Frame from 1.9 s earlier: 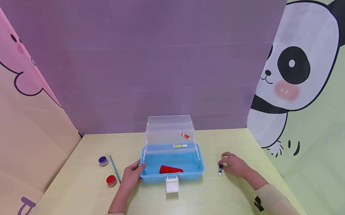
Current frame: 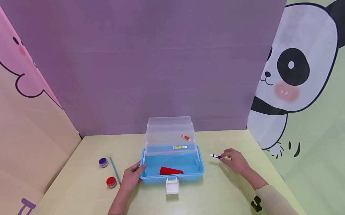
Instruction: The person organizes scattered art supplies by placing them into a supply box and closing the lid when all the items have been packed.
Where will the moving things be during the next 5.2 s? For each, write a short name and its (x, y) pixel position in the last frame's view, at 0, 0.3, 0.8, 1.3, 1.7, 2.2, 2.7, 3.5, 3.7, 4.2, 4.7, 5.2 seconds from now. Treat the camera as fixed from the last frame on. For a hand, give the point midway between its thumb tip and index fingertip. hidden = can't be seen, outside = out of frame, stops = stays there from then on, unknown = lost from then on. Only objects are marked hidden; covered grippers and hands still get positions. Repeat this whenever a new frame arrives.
dark purple paint tube: (217, 156) (214, 153) (211, 149) (209, 146) (206, 144) (203, 142) (199, 141) (189, 138) (185, 138) (180, 136) (179, 135) (177, 143)
right hand: (214, 157) (212, 153) (209, 149) (207, 147) (204, 145) (200, 143) (197, 141) (187, 139) (184, 138) (179, 137) stops

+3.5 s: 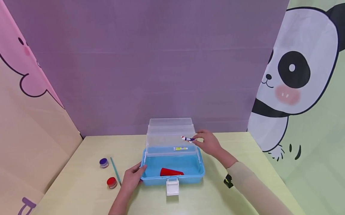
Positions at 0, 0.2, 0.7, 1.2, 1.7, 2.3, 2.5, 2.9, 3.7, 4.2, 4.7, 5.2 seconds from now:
dark purple paint tube: (190, 139) (186, 139) (180, 137) (179, 136) (178, 144) stops
right hand: (188, 140) (184, 140) (180, 138) (179, 137) (181, 137) (194, 138) (195, 140) (195, 145) (195, 150) (194, 152) stops

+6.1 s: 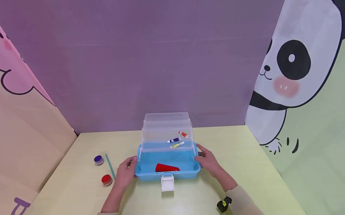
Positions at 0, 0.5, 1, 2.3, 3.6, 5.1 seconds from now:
small paint jar with purple lid: (99, 160) (99, 160) (99, 160) (99, 160) (98, 158) (135, 122)
left hand: (133, 156) (121, 154) (96, 150) (90, 156) (96, 157) (133, 121)

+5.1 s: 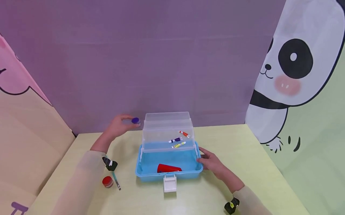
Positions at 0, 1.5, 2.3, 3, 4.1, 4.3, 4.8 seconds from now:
small paint jar with purple lid: (136, 122) (153, 120) (151, 122) (150, 123) (150, 126) stops
left hand: (133, 121) (149, 120) (148, 121) (147, 122) (141, 128) (139, 132) (130, 142)

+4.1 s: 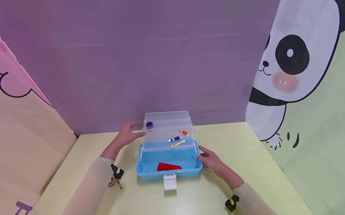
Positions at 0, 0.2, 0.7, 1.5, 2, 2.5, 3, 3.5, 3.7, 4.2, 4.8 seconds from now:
small paint jar with red lid: (111, 182) (111, 182) (111, 182) (111, 182) (111, 182) (111, 182) (109, 180) (107, 176) (107, 172) (113, 160) (124, 141)
left hand: (141, 128) (138, 131) (130, 141) (112, 161) (105, 173) (106, 178) (108, 179) (106, 175) (107, 170) (112, 158) (123, 142)

